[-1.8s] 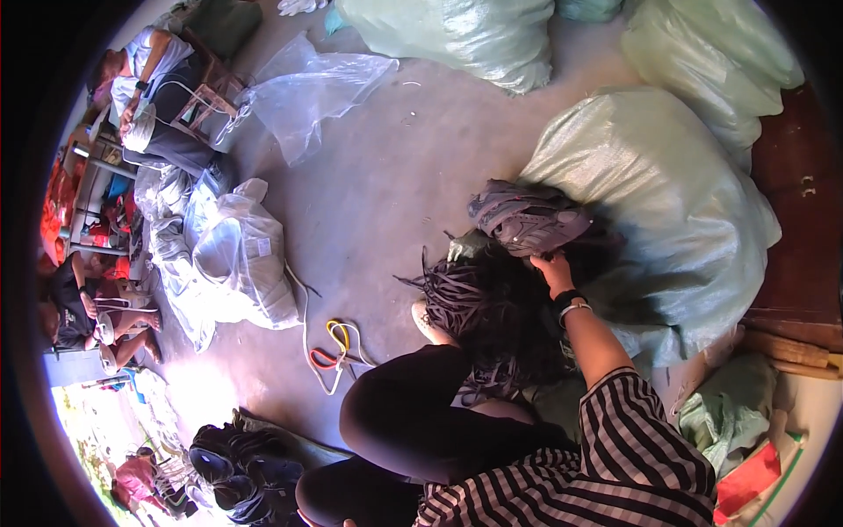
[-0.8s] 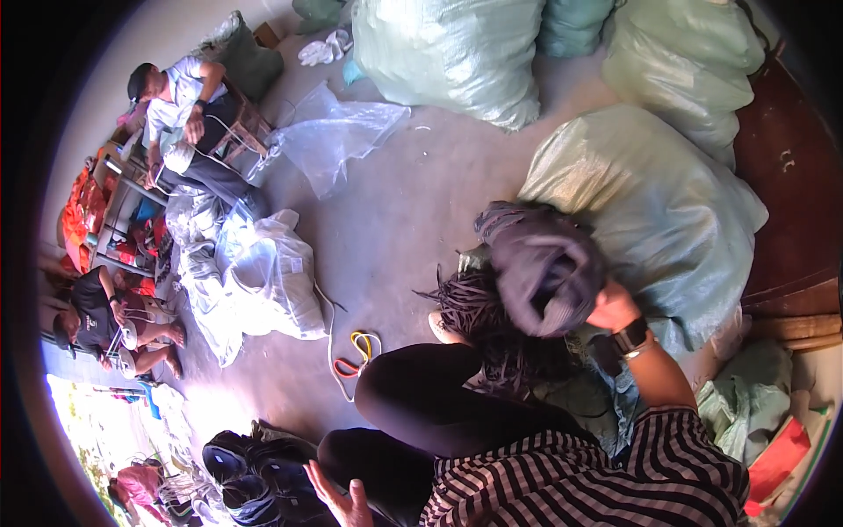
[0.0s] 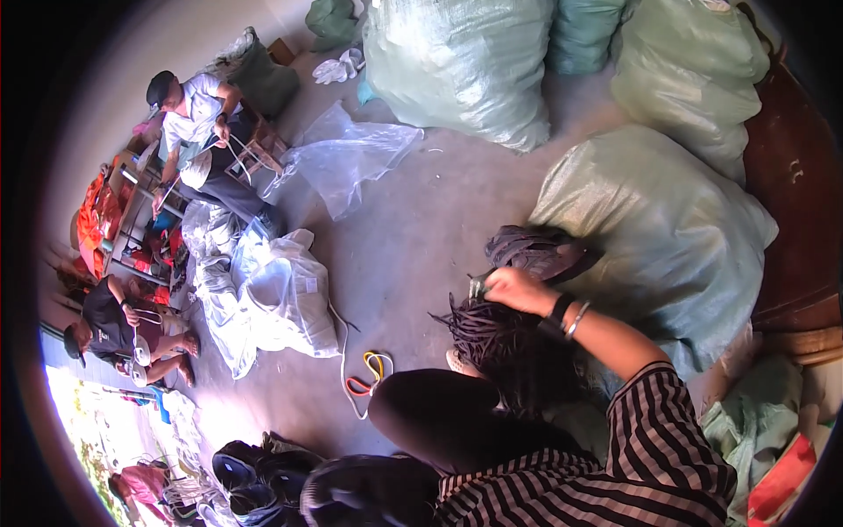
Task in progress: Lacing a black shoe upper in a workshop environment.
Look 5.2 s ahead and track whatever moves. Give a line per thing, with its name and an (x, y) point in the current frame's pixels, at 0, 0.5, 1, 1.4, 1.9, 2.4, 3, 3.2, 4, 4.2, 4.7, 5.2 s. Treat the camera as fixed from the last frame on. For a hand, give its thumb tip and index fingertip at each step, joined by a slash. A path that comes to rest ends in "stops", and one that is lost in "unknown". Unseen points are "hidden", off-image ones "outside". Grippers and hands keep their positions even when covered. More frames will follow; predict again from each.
stack of black shoe uppers: hidden hidden hidden hidden (388, 469) (388, 483) (385, 477) (383, 476) (396, 500) (407, 493) (411, 487) (392, 481)
second stack of black shoe uppers: (537, 253) (528, 264) (578, 296) (575, 299) (570, 324) stops
single black shoe upper: hidden hidden hidden hidden hidden (302, 437) (265, 390) (338, 321) (371, 492) (382, 483) (392, 476) (388, 471)
right hand: (488, 291)/(490, 292) (544, 251)/(541, 239) (603, 285)/(602, 282) (603, 307)/(614, 293) (351, 421)/(337, 393) (287, 393)/(273, 392) (259, 305)/(245, 305) (329, 282)/(322, 276) (363, 469)/(340, 460) (375, 453)/(358, 447) (378, 442)/(377, 437) (491, 417)/(478, 394)

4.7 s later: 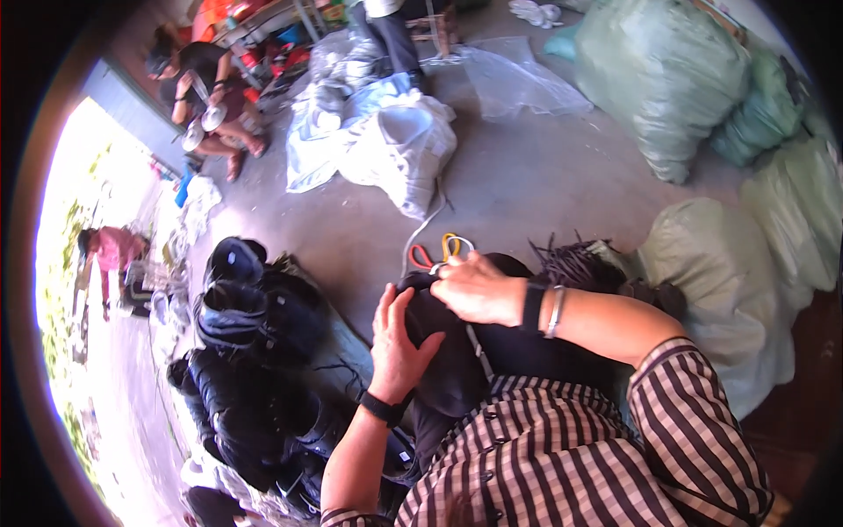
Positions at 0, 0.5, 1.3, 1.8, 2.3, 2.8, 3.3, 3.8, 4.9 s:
stack of black shoe uppers: (444, 369) (435, 349) (419, 349) (429, 347) (440, 345) (445, 348) (430, 350) stops
bunch of dark shoelaces: hidden hidden hidden (613, 292) (692, 243) (659, 188) (369, 380) (443, 370) (468, 392)
left hand: (437, 337)/(407, 290) (426, 325)/(404, 293) (406, 291)/(407, 272) (444, 346)/(392, 288) (443, 350)/(401, 289) (456, 349)/(405, 283) (308, 385)/(336, 383) (262, 400)/(275, 393) (398, 423)/(388, 407)
right hand: (452, 302)/(452, 297) (557, 341)/(557, 316) (589, 330)/(598, 320) (623, 297)/(621, 289) (754, 210)/(745, 198) (710, 117)/(667, 83) (484, 351)/(458, 324) (809, 185)/(796, 180) (549, 349)/(541, 338)

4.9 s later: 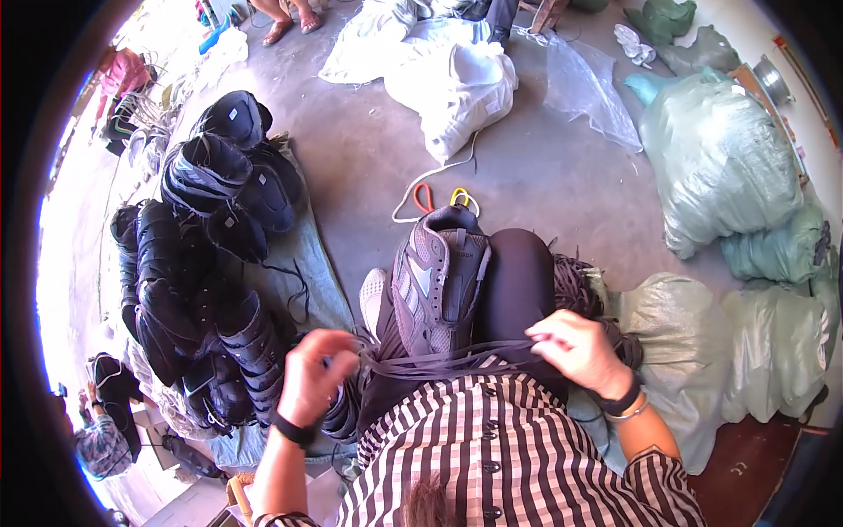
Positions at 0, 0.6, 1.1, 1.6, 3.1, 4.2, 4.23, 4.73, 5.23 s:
bunch of dark shoelaces: (448, 360) (445, 361) (478, 368) stops
single dark shoelace: hidden hidden (521, 313) (506, 318) (485, 356) (465, 375) (467, 374) (476, 343) (472, 338)
left hand: (350, 362)/(345, 340) (370, 360)/(371, 350) (433, 344)/(440, 349) (354, 335)/(361, 338) (443, 291)/(440, 232) (394, 400)/(398, 389) (389, 394)/(393, 389) (433, 311)/(404, 299) (434, 311)/(403, 301)
right hand: (542, 349)/(539, 334) (531, 351)/(524, 351) (612, 281)/(606, 263) (651, 296)/(655, 285) (479, 265)/(480, 263) (508, 365)/(504, 363) (511, 356)/(507, 354) (474, 316)/(472, 317) (471, 312)/(475, 311)

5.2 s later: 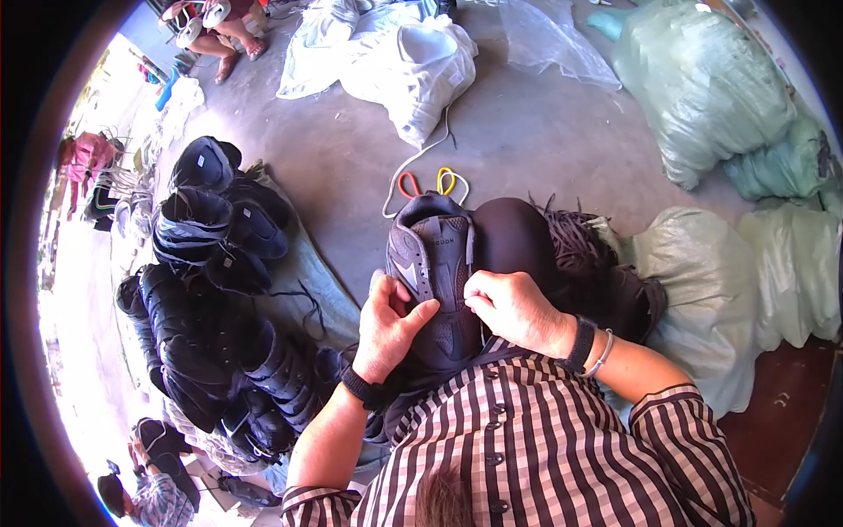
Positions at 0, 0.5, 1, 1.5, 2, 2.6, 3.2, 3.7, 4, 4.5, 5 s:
single dark shoelace: (477, 323) (468, 322) (468, 307) (457, 313) (454, 309) (457, 315) (476, 304) (456, 310) (439, 311) (463, 301) (466, 318)
left hand: (433, 303)/(401, 300) (434, 304)/(404, 300) (429, 321)/(407, 307) (431, 328)/(430, 300) (423, 312)/(427, 308) (412, 327)/(421, 340) (106, 386)/(107, 378) (131, 402)/(133, 392) (151, 407)/(154, 397) (375, 263)/(395, 280) (458, 294)/(445, 296)
right hand: (471, 297)/(474, 294) (464, 302)/(465, 309) (472, 309)/(479, 300) (457, 308)/(460, 305) (469, 314)/(466, 305) (489, 329)/(494, 328) (752, 242)/(748, 222) (805, 329)/(801, 326) (789, 340)/(789, 334) (500, 268)/(497, 266) (477, 310)/(483, 310)

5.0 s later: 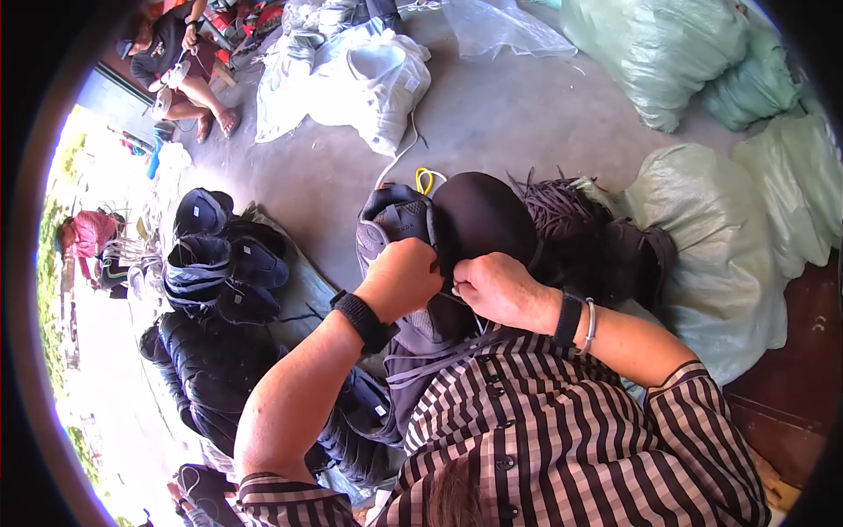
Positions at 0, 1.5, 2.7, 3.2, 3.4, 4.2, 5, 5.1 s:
single dark shoelace: (450, 296) (422, 258) (458, 280) (452, 274) (522, 231) (471, 289) (426, 301) (425, 298)
left hand: (436, 273)/(425, 279) (392, 242)/(409, 241) (435, 277)/(430, 271) (398, 267)/(395, 265) (390, 287)/(395, 284) (393, 307)/(399, 311) (419, 317)/(418, 324) (418, 313)/(417, 322)
right hand: (460, 286)/(466, 286) (456, 281)/(447, 270) (465, 282)/(459, 270) (465, 208)/(461, 235) (664, 116)/(654, 114) (513, 312)/(515, 309) (423, 274)/(430, 295) (428, 272)/(423, 290)

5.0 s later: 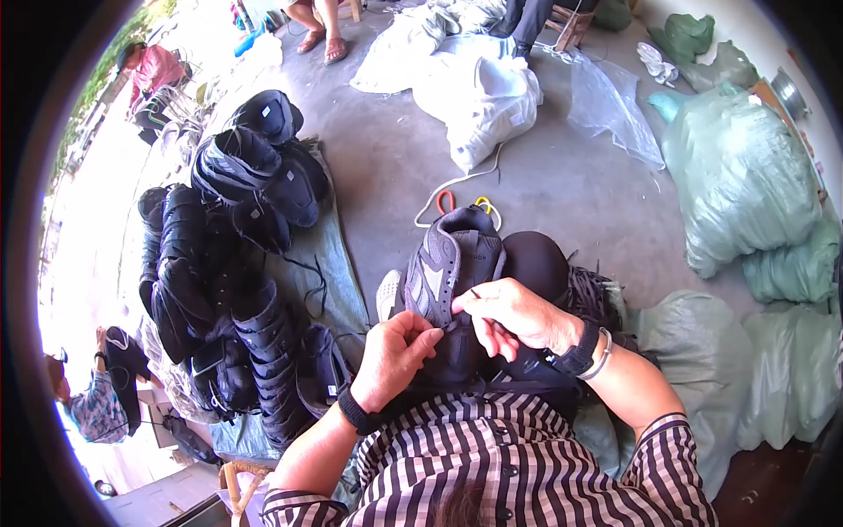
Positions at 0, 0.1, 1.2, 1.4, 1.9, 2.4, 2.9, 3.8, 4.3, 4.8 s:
single black shoe upper: (452, 290) (453, 289) (453, 278) (458, 273) (457, 257) (464, 323) (464, 323) (461, 285) (494, 294) (494, 294)
single dark shoelace: (452, 320) (452, 317) (449, 311) (459, 303) (477, 255) (501, 192) (494, 210) (572, 200) (599, 225) (638, 267)
left hand: (437, 330)/(430, 336) (438, 327)/(431, 334) (438, 320)/(452, 285) (442, 313)/(447, 288) (451, 318)/(459, 301) (489, 231)/(501, 222) (488, 209)/(506, 214) (461, 342)/(464, 269) (486, 259)/(495, 233) (525, 285)/(526, 295)
right hand: (467, 297)/(459, 317) (471, 297)/(454, 310) (444, 313)/(447, 326) (452, 306)/(452, 310) (462, 305)/(468, 300) (510, 182)/(514, 171) (504, 203)/(471, 211) (681, 86)/(661, 87) unknown

